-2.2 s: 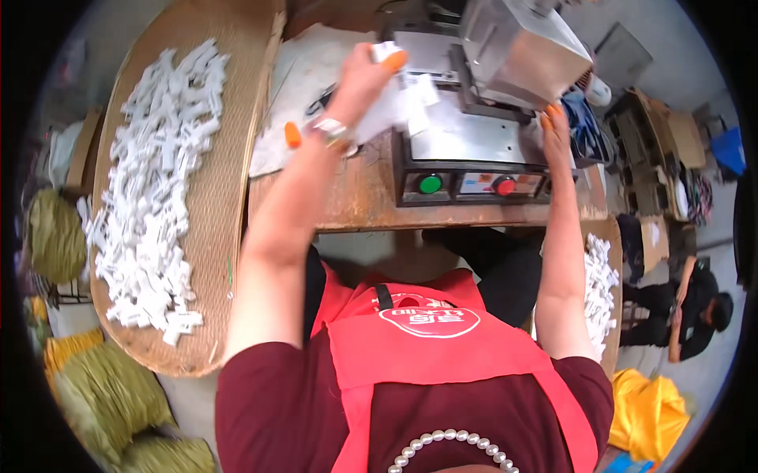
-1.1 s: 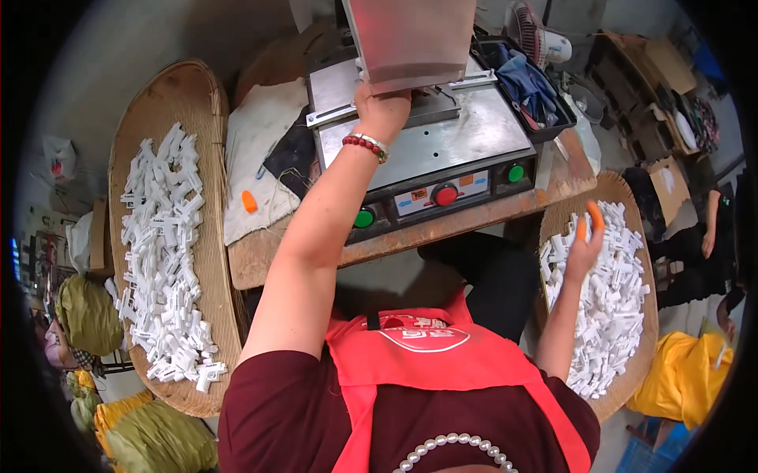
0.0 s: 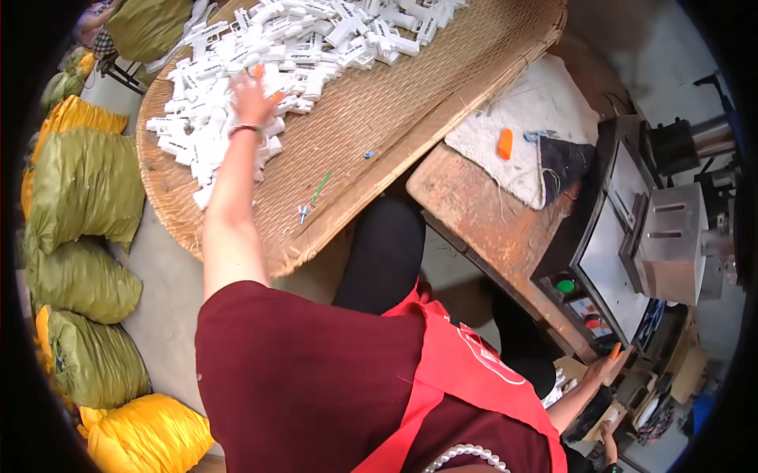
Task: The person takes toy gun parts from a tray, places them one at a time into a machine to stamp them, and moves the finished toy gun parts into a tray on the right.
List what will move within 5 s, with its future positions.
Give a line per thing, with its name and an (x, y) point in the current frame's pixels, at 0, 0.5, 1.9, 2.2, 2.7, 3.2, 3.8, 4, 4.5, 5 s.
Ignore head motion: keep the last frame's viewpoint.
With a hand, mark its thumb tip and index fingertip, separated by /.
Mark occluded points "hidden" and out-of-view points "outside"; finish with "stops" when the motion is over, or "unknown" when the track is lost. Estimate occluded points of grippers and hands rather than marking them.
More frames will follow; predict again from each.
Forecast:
white toy gun part: hidden (303, 144) (650, 265) (649, 276) (648, 295) (647, 264) hidden hidden hidden hidden
white toy gun part: hidden hidden hidden hidden (394, 103) (638, 243) (649, 263) (652, 263) (651, 276) (650, 288)
left hand: (281, 92)/(258, 67) (311, 158)/(306, 151) (578, 273)/(605, 256) (427, 160)/(435, 144) (375, 122)/(368, 106) (595, 232)/(618, 210) (623, 252)/(636, 232) (568, 282)/(598, 265) (272, 127)/(269, 112) (301, 149)/(302, 130)
right hand: (616, 349)/(621, 343) (625, 343)/(635, 342) (605, 341)/(617, 340) (612, 348)/(623, 343) (634, 304)/(644, 295) (641, 257)/(649, 254) (622, 382)/(635, 378) (607, 340)/(619, 336) (613, 340)/(621, 334) (638, 295)/(647, 287)

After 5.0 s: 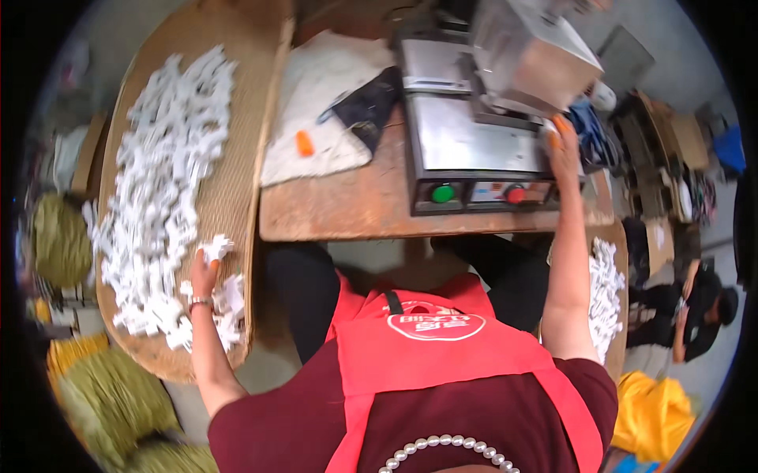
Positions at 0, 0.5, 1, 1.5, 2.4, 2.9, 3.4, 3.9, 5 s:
white toy gun part: (542, 122) (524, 102) hidden hidden hidden hidden hidden hidden hidden
white toy gun part: (216, 250) (250, 210) (255, 205) (460, 88) hidden hidden (517, 105) hidden hidden
white toy gun part: hidden hidden hidden hidden hidden (201, 229) (462, 95) (506, 107) (546, 119)
white toy gun part: hidden hidden hidden hidden hidden hidden (251, 258) (251, 258) (424, 129)
left hand: (222, 253)/(214, 240) (227, 231)/(226, 218) (261, 217)/(259, 215) (454, 114)/(452, 83) (267, 202)/(267, 187) (209, 247)/(200, 241) (438, 123)/(436, 92) (477, 142)/(478, 112) (373, 138)/(392, 102)
right hand: (560, 138)/(561, 123) (546, 104)/(549, 97) (666, 253)/(675, 250) (580, 187)/(589, 178) (576, 196)/(582, 183) (572, 156)/(577, 143) (543, 106)/(550, 101) (584, 203)/(599, 188) (539, 125)/(542, 113)

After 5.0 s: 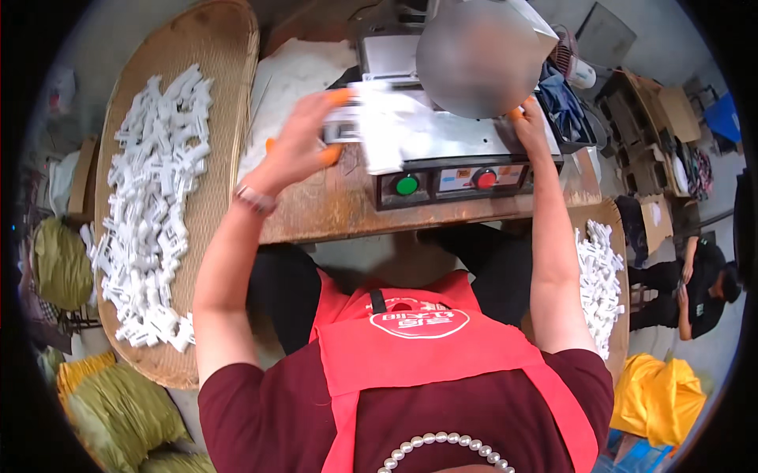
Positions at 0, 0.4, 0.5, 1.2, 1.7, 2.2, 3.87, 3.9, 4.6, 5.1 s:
white toy gun part: (511, 95) (527, 99) (601, 132) hidden hidden hidden hidden hidden hidden hidden
white toy gun part: (373, 122) (432, 112) (419, 110) (462, 84) (471, 86) (479, 89) hidden hidden hidden hidden
white toy gun part: hidden hidden hidden hidden (232, 310) (407, 108) (483, 83) (483, 84) hidden hidden
left hand: (330, 140)/(344, 100) (402, 150)/(400, 113) (402, 149)/(399, 112) (417, 184)/(424, 145) (230, 302)/(224, 282) (391, 144)/(393, 112) (465, 93)/(467, 81) (467, 94)/(469, 81) (206, 254)/(205, 255) (199, 251)/(188, 242)
right hand: (507, 104)/(509, 92) (541, 96)/(552, 90) (603, 138)/(621, 133) (554, 171)/(565, 161) (564, 164)/(574, 150) (495, 92)/(497, 80) (551, 169)/(562, 155) (551, 169)/(562, 155) (554, 166)/(559, 154) (556, 143)/(561, 127)

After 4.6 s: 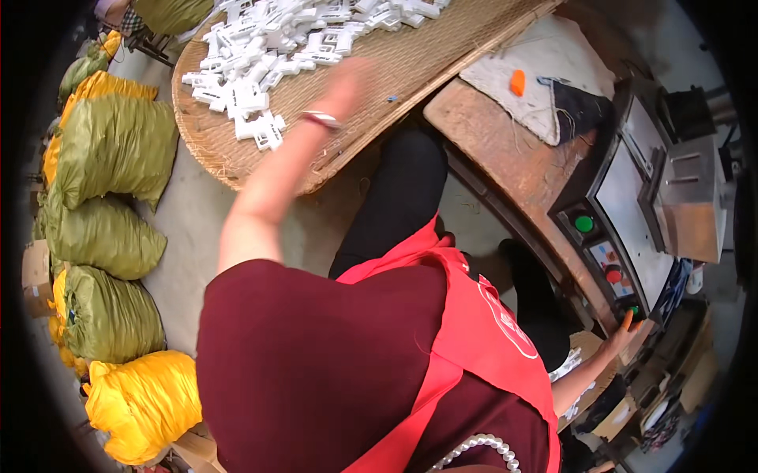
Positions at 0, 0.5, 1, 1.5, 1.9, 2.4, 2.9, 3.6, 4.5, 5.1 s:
woven bamboo tray: (332, 53) (332, 53) (332, 53) (332, 53) (332, 53) (363, 46) (353, 34) (341, 21) outside outside
white toy gun part: hidden (373, 63) (628, 176) (662, 213) (663, 194) stops
white toy gun part: hidden hidden hidden hidden hidden hidden hidden hidden (330, 24) (584, 185)
left hand: (362, 85)/(360, 85) (361, 77)/(360, 60) (617, 176)/(623, 157) (658, 209)/(665, 201) (587, 225)/(615, 203) (207, 127)/(183, 121) (214, 175)/(208, 172) (223, 169)/(217, 172) (331, 38)/(339, 17) (606, 191)/(604, 154)
right hand: (632, 309)/(641, 305) (653, 301)/(664, 295) (672, 230)/(680, 231) (636, 354)/(647, 357) (623, 309)/(634, 312) (621, 127)/(623, 111) (531, 18)/(530, 17) outside (578, 112)/(573, 100) (598, 227)/(602, 200)

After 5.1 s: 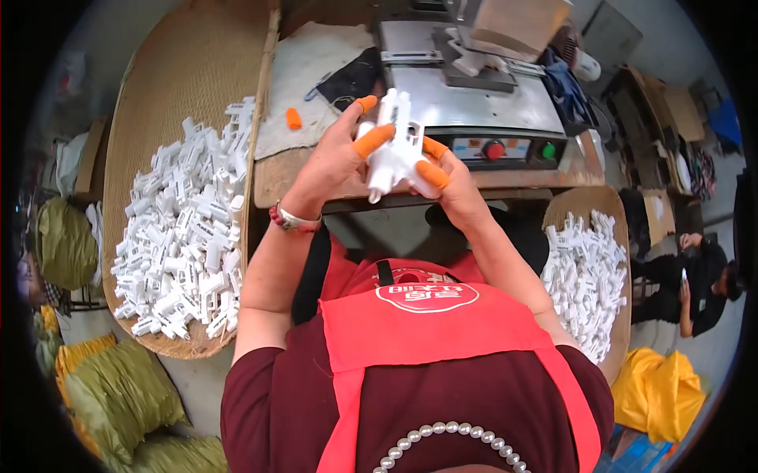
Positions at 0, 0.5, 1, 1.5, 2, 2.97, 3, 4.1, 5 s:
white toy gun part: (476, 59) (476, 59) (527, 81) (564, 235) hidden hidden hidden hidden hidden
white toy gun part: (394, 144) (396, 107) (431, 70) (481, 67) (473, 60) (473, 60) (473, 60) (477, 74) hidden
white toy gun part: hidden hidden hidden hidden hidden hidden hidden (423, 98) (460, 69)
left hand: (388, 140)/(376, 114) (402, 135)/(392, 111) (420, 99)/(427, 68) (472, 75)/(472, 61) (391, 157)/(398, 143) (422, 153)/(418, 117) (419, 152)/(416, 117) (417, 89)/(400, 60) (457, 89)/(460, 70)
right hand: (420, 163)/(415, 138) (486, 116)/(489, 101) (540, 82)/(544, 77) (600, 178)/(610, 168) (584, 302)/(593, 297) (551, 151)/(561, 140) (552, 151)/(561, 139) (498, 70)/(500, 65) (551, 141)/(561, 133)

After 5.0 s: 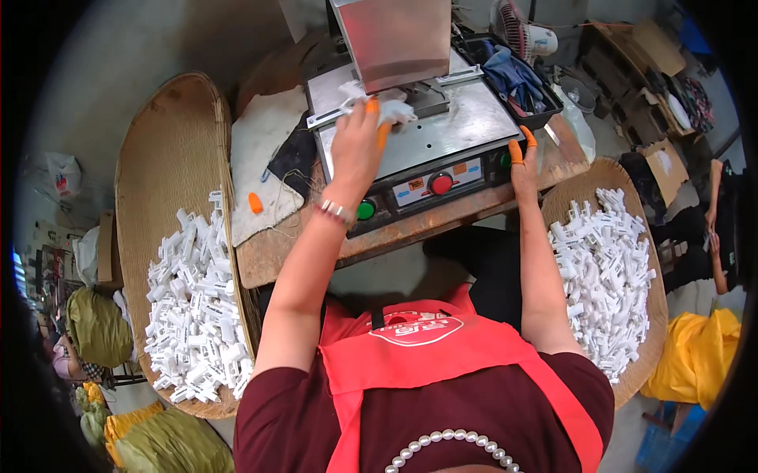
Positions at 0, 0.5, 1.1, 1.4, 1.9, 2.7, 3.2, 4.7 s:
white toy gun part: (377, 109) (404, 92) (427, 95) (438, 97) (457, 101) hidden hidden hidden
white toy gun part: hidden hidden hidden (217, 236) (267, 135) (418, 89) hidden hidden
white toy gun part: hidden hidden hidden (216, 201) (216, 201) (216, 201) (216, 201) (405, 95)
left hand: (380, 131)/(376, 110) (391, 113)/(387, 99) (366, 203)/(353, 172) (239, 225)/(228, 227) (251, 169)/(265, 161) (404, 102)/(398, 87) (295, 185)/(286, 161) (391, 114)/(381, 100)
right hand: (511, 143)/(522, 129) (514, 145)/(519, 130) (521, 154)/(531, 137) (533, 154)/(540, 139) (464, 106)/(462, 90) (579, 169)/(590, 153) (526, 154)/(533, 140) (574, 162)/(584, 142)

